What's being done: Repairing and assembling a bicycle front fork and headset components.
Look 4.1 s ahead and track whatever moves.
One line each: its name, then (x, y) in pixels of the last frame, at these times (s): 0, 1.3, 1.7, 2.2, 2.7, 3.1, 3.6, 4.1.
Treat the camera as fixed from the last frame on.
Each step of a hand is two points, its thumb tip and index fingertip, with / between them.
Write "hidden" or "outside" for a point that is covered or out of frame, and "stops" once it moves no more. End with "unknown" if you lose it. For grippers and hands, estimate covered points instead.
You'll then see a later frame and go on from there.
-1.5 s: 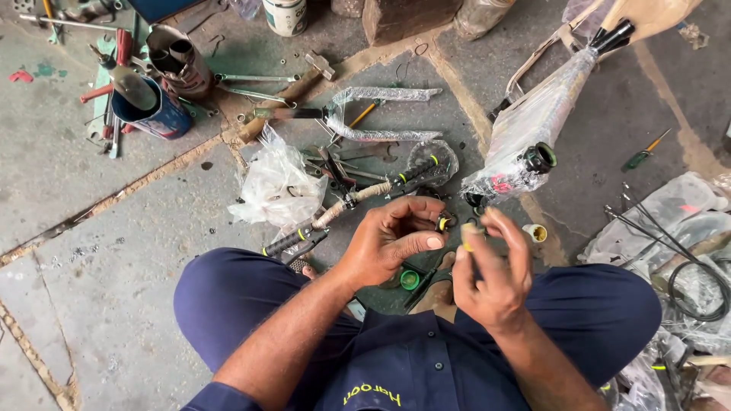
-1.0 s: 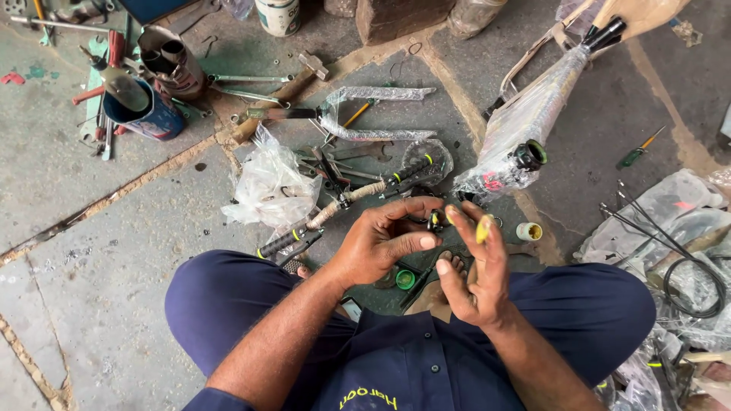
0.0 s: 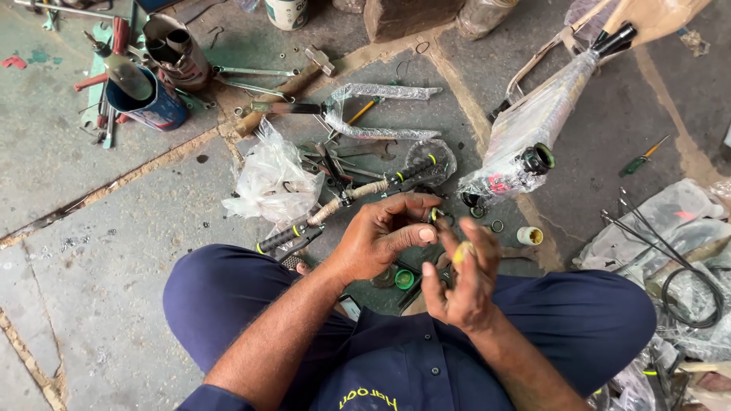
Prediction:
right hand: (428, 263)/(469, 233) (439, 256)/(458, 219) (439, 257)/(471, 222) (432, 257)/(467, 218) (436, 250)/(446, 207) (438, 272)/(467, 211) (430, 262)/(454, 229) (432, 262)/(466, 228)

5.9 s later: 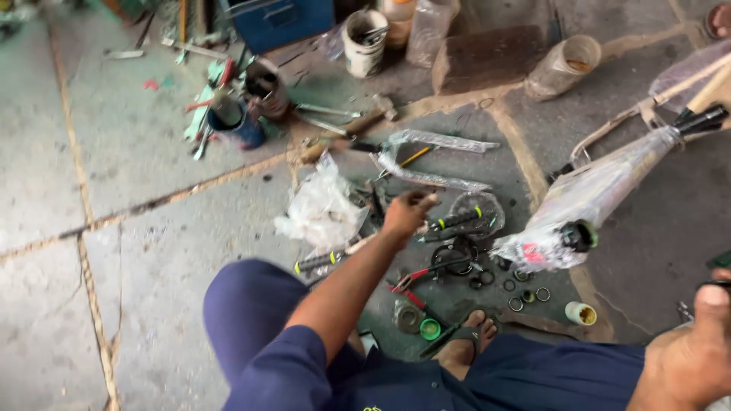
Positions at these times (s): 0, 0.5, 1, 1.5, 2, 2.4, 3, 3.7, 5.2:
plastic-wrapped bicycle fork: (388, 151) (380, 153) (463, 60) (441, 322) (436, 335) (435, 333) (427, 341) (421, 327) (417, 350)
headset bearing ring with yellow grease: (717, 285) (696, 273) outside (671, 299) (647, 356) (628, 354) (618, 340) (586, 272) (597, 309)
left hand: (435, 195)/(428, 198) (386, 163)/(364, 167) (457, 88)/(441, 66) (434, 284)/(435, 244) (428, 299)/(439, 261) (425, 302)/(432, 268) (430, 306)/(436, 269) (430, 297)/(434, 261) (433, 311)/(441, 270)
right hand: (704, 285)/outside (688, 287)/outside (692, 280)/outside (640, 317)/outside (615, 366)/outside (598, 363)/outside (615, 366)/outside (559, 362)/(690, 381) (612, 346)/outside

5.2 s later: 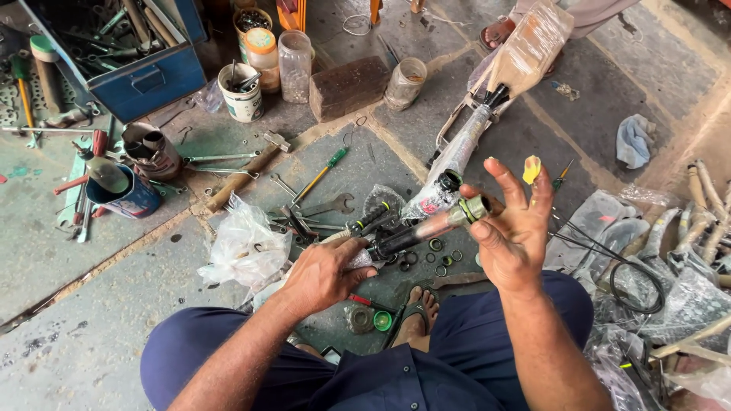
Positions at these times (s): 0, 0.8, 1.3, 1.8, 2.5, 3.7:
plastic-wrapped bicycle fork: (360, 258) (360, 258) (343, 233) (351, 207) (335, 198) (352, 240)
headset bearing ring with yellow grease: (467, 210) (389, 243) (356, 219) (351, 189) (332, 183) (349, 227)
black headset cup: hidden hidden hidden hidden (452, 300) (472, 234)
left hand: (372, 274)/(368, 241) (374, 276)/(366, 242) (360, 253)/(347, 225) (364, 233)/(357, 221) (345, 203)/(341, 207) (373, 254)/(357, 234)
right hand: (483, 228)/(536, 165) (400, 257)/(453, 187) (482, 247)/(558, 204) (527, 216)/(527, 189) (466, 239)/(501, 219) (474, 243)/(518, 232)

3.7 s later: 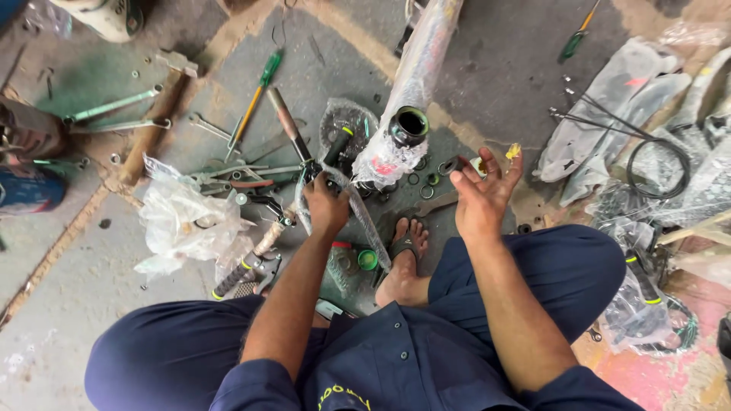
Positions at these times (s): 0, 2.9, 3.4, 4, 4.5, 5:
black headset cup: (456, 166) outside outside (134, 394) (305, 283) hidden
left hand: (345, 191)/(321, 171) outside outside outside (279, 243)/(307, 247) (366, 245)/(362, 244)

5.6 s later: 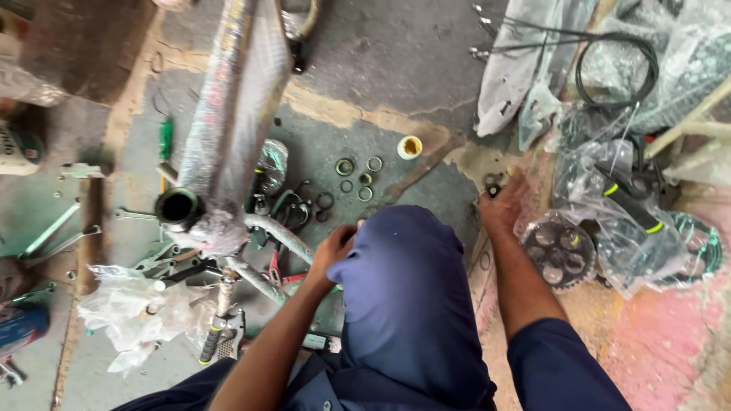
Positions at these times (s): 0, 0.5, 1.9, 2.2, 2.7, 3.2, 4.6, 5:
black headset cup: (493, 190) hidden outside outside outside outside outside outside
left hand: (357, 233)/(353, 225) (301, 297)/(298, 278) (147, 404)/(173, 329) (148, 390)/(173, 329) (127, 405)/(89, 379) (122, 406)/(86, 371) (130, 401)/(94, 380) (124, 407)/(99, 385)
right hand: (485, 188)/(521, 161) (492, 136)/(551, 107) (208, 386)/outside (204, 371)/outside (213, 388)/(174, 325) (186, 389)/(108, 408) (193, 377)/(142, 369) (194, 370)/(136, 379)

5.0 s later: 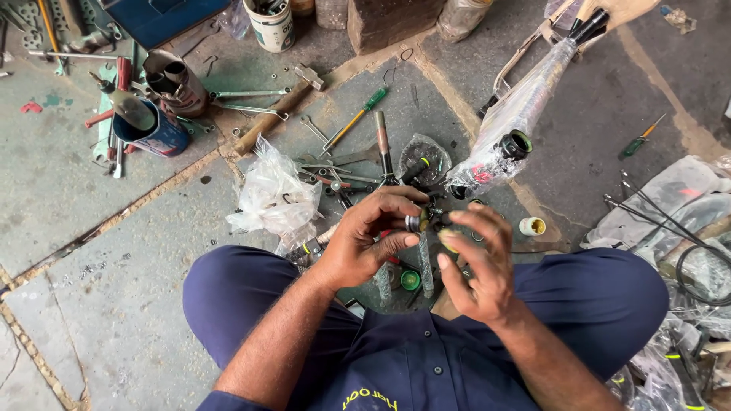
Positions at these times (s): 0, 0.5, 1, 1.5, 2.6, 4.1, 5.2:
black headset cup: (417, 221) (420, 221) (423, 223) (426, 224) (421, 228) (410, 222) (432, 224)
left hand: (414, 241)/(415, 214) (421, 241)/(422, 210) (420, 241)/(418, 211) (424, 246)/(422, 217) (424, 244)/(421, 218) (400, 203)/(407, 217) (422, 223)/(423, 218)
right hand: (439, 255)/(444, 228) (440, 273)/(463, 211) (440, 278)/(438, 222) (435, 280)/(440, 212) (431, 274)/(465, 226) (416, 263)/(443, 242) (503, 267)/(465, 184)

